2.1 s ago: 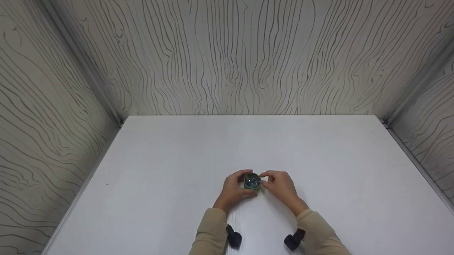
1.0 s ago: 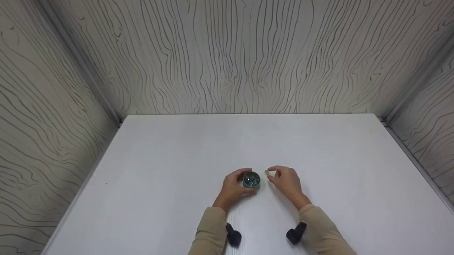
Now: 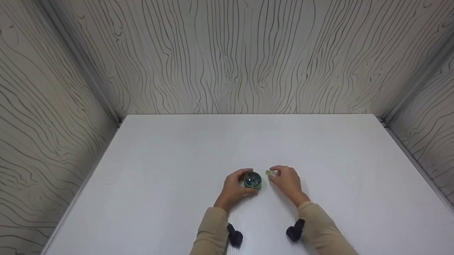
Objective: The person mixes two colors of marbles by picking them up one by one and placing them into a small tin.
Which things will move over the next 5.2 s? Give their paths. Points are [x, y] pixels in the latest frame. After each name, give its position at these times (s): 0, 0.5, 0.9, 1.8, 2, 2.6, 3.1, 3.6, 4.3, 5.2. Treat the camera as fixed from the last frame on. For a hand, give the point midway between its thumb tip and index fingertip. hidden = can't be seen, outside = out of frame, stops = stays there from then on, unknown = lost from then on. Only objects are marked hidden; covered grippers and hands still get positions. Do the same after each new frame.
yellow-green marble: [267, 172] [268, 172] [267, 172] [267, 174] [266, 174] [267, 174] [265, 174] [263, 173] [259, 173] [255, 175]
right hand: [275, 179] [274, 179] [272, 178] [272, 179] [272, 179] [272, 180] [271, 180] [268, 180] [265, 179] [260, 181]

